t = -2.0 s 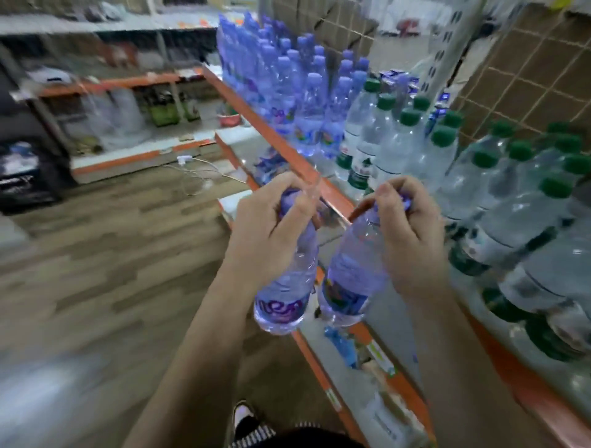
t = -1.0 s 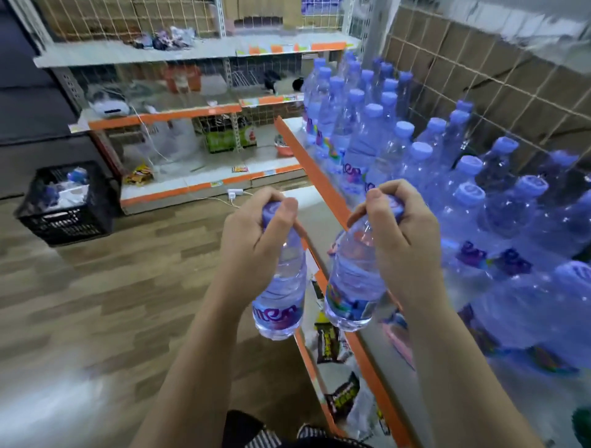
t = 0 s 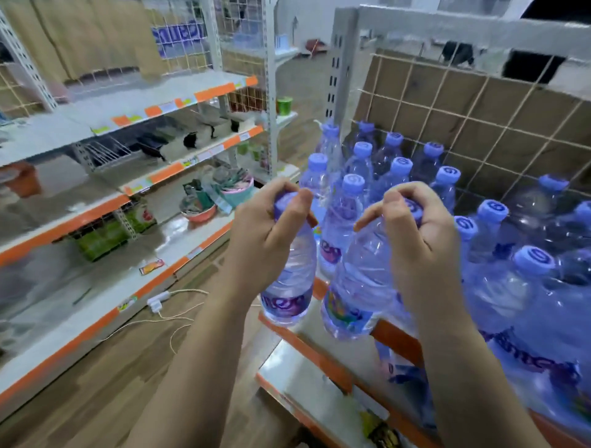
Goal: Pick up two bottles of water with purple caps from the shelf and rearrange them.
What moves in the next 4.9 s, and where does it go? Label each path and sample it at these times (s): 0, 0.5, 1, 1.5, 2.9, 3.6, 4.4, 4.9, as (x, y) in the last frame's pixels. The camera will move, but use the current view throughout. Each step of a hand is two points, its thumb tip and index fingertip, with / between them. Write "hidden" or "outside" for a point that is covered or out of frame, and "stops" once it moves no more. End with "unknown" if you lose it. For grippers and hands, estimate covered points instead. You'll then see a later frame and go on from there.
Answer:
purple-capped water bottle: (289, 263) (276, 73) (377, 27) (504, 73) (477, 192) hidden hidden hidden
purple-capped water bottle: (364, 275) (389, 127) (493, 73) (540, 159) (546, 195) hidden hidden hidden
left hand: (304, 189)/(306, 214) outside/(330, 31) outside (549, 8)/(538, 30) outside unknown
right hand: (385, 193)/(382, 215) outside/(431, 36) outside (573, 75)/(567, 99) outside unknown

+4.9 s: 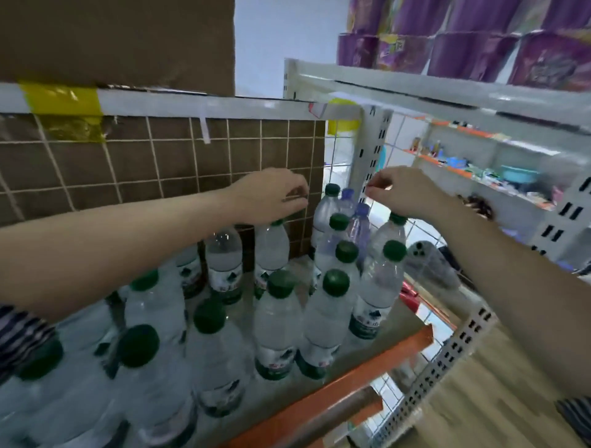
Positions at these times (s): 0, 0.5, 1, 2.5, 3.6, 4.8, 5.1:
purple-capped water bottle: (345, 205) (345, 205) (348, 207) (396, 103) outside hidden hidden
purple-capped water bottle: (359, 233) (342, 249) (343, 254) (386, 131) outside outside outside
left hand: (308, 199)/(305, 195) (351, 180)/(346, 173) (353, 198)/(345, 193) outside/(395, 14) outside unknown
right hand: (367, 189)/(370, 189) (355, 214)/(359, 211) (354, 212)/(366, 212) outside/(460, 32) outside unknown

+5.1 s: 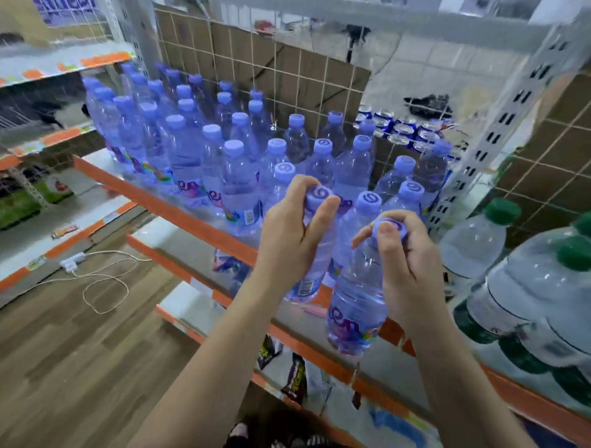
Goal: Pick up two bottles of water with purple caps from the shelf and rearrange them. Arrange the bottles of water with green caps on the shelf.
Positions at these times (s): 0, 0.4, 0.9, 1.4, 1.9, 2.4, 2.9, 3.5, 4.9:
purple-capped water bottle: (311, 251) (296, 215) (301, 221) (310, 213) (336, 203) (317, 168) (317, 168) (317, 168) hidden
purple-capped water bottle: (362, 294) (331, 278) (320, 286) (327, 287) (340, 277) (315, 244) (307, 218) (302, 220) hidden
left hand: (331, 195)/(319, 200) (335, 178)/(328, 178) (341, 182)/(334, 180) (341, 175)/(334, 175) (366, 167)/(356, 168) (294, 205)/(300, 205) (253, 242)/(255, 240) (263, 246)/(268, 245) outside
right hand: (383, 218)/(368, 232) (372, 217)/(360, 226) (360, 228)/(352, 237) (364, 226)/(359, 235) (373, 221)/(366, 229) (341, 187)/(344, 194) (318, 172)/(332, 178) (318, 177)/(324, 171) outside

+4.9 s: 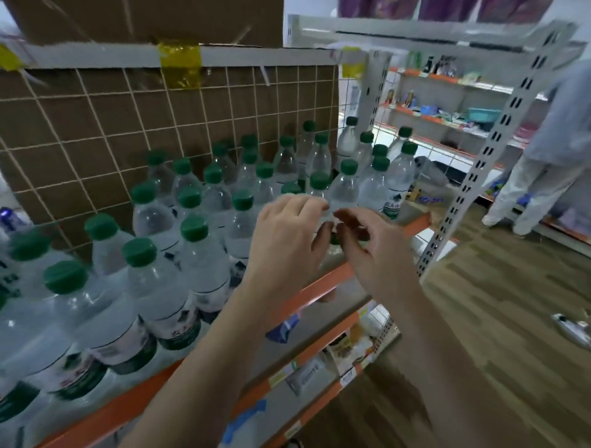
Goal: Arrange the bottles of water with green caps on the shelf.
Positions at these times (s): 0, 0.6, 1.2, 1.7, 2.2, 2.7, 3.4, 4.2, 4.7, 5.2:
green-capped water bottle: (346, 143) (346, 143) (346, 143) (346, 143) (349, 147) (344, 146) (355, 119) stops
green-capped water bottle: (397, 148) (397, 148) (397, 148) (389, 153) (363, 143) (357, 145) (370, 116) stops
green-capped water bottle: hidden hidden hidden (357, 170) (357, 170) (357, 170) (358, 168) (356, 165) (354, 155) (355, 155)
green-capped water bottle: (399, 180) (399, 180) (399, 180) (399, 180) (399, 180) (399, 180) (399, 180) (393, 151) (381, 142) (390, 136)
left hand: (324, 223)/(321, 205) (389, 136)/(383, 133) (401, 114)/(390, 112) (374, 118)/(364, 114) (357, 130)/(348, 124) (349, 126)/(340, 122) (386, 135)/(368, 142) (376, 138)/(362, 136) (373, 129)/(355, 128) (369, 132)/(356, 127)
right hand: (340, 227)/(336, 210) (409, 135)/(403, 130) (402, 130)/(399, 125) (382, 130)/(381, 123) (359, 122)/(356, 115) (355, 121)/(349, 113) (404, 137)/(390, 151) (386, 134)/(384, 122) (370, 128)/(368, 117) (369, 129)/(369, 120)

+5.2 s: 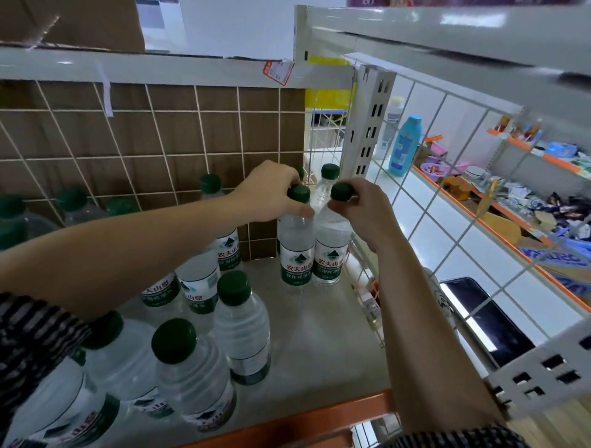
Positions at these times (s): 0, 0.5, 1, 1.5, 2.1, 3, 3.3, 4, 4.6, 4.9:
green-capped water bottle: (297, 238) (299, 218) stops
green-capped water bottle: (332, 236) (312, 247) stops
green-capped water bottle: (199, 275) (199, 275) (180, 266) (207, 232) (220, 228) (212, 191) stops
green-capped water bottle: (222, 233) (222, 233) (217, 227) (254, 219) (257, 223) (254, 185) stops
green-capped water bottle: (192, 379) (192, 379) (192, 379) (192, 379) (192, 379) (192, 379) (196, 376) (210, 252) (222, 250) (219, 253)
green-capped water bottle: (242, 330) (242, 330) (242, 330) (242, 330) (242, 330) (242, 330) (242, 330) (249, 248) (259, 246) (257, 249)
left hand: (316, 211)/(295, 198) (266, 189)/(264, 172) (199, 232)/(195, 217) (225, 196)/(212, 182) (233, 205)/(225, 180) (206, 248)/(213, 256) (195, 377)/(212, 326) (220, 217)/(220, 204) (233, 214)/(228, 203) (226, 218)/(219, 205)
right hand: (327, 203)/(332, 187) (305, 163)/(306, 138) (207, 197)/(205, 177) (248, 184)/(260, 171) (253, 189)/(265, 179) (220, 243)/(215, 236) (212, 317)/(218, 290) (225, 208)/(257, 201) (253, 205)/(267, 197) (245, 219)/(263, 205)

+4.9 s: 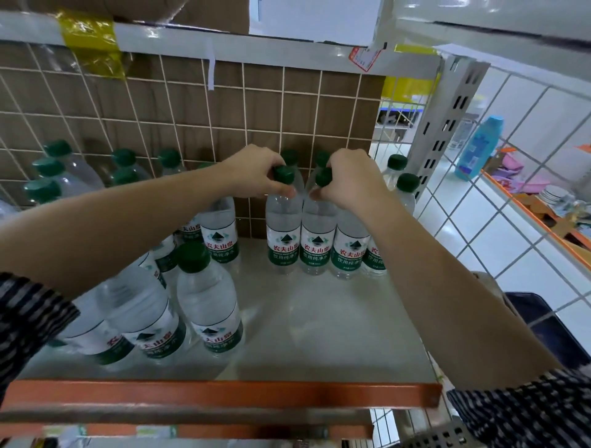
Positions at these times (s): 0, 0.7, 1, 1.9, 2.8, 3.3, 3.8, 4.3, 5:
green-capped water bottle: (284, 222) (236, 222) stops
green-capped water bottle: (318, 224) (269, 220) stops
green-capped water bottle: (185, 220) (185, 220) (165, 197) (212, 195) (163, 198) stops
green-capped water bottle: (218, 226) (218, 226) (192, 209) (244, 197) (242, 159) stops
green-capped water bottle: (140, 312) (140, 312) (140, 312) (140, 312) (140, 312) (154, 274) (207, 219) (201, 219) (178, 223)
green-capped water bottle: (209, 300) (209, 300) (209, 300) (209, 300) (209, 300) (224, 249) (244, 221) (241, 221) (206, 226)
left hand: (293, 192)/(287, 180) (171, 151)/(172, 133) (183, 170)/(184, 156) (227, 170)/(227, 162) (120, 264)/(148, 267) (150, 257)/(158, 236) (213, 195)/(222, 176) (208, 195)/(223, 177) (106, 148)/(123, 136)
right hand: (310, 195)/(329, 184) (206, 176)/(203, 154) (200, 184)/(203, 167) (244, 170)/(255, 150) (156, 245)/(167, 249) (200, 217)/(214, 198) (242, 190)/(240, 179) (231, 191)/(240, 172) (103, 188)/(110, 164)

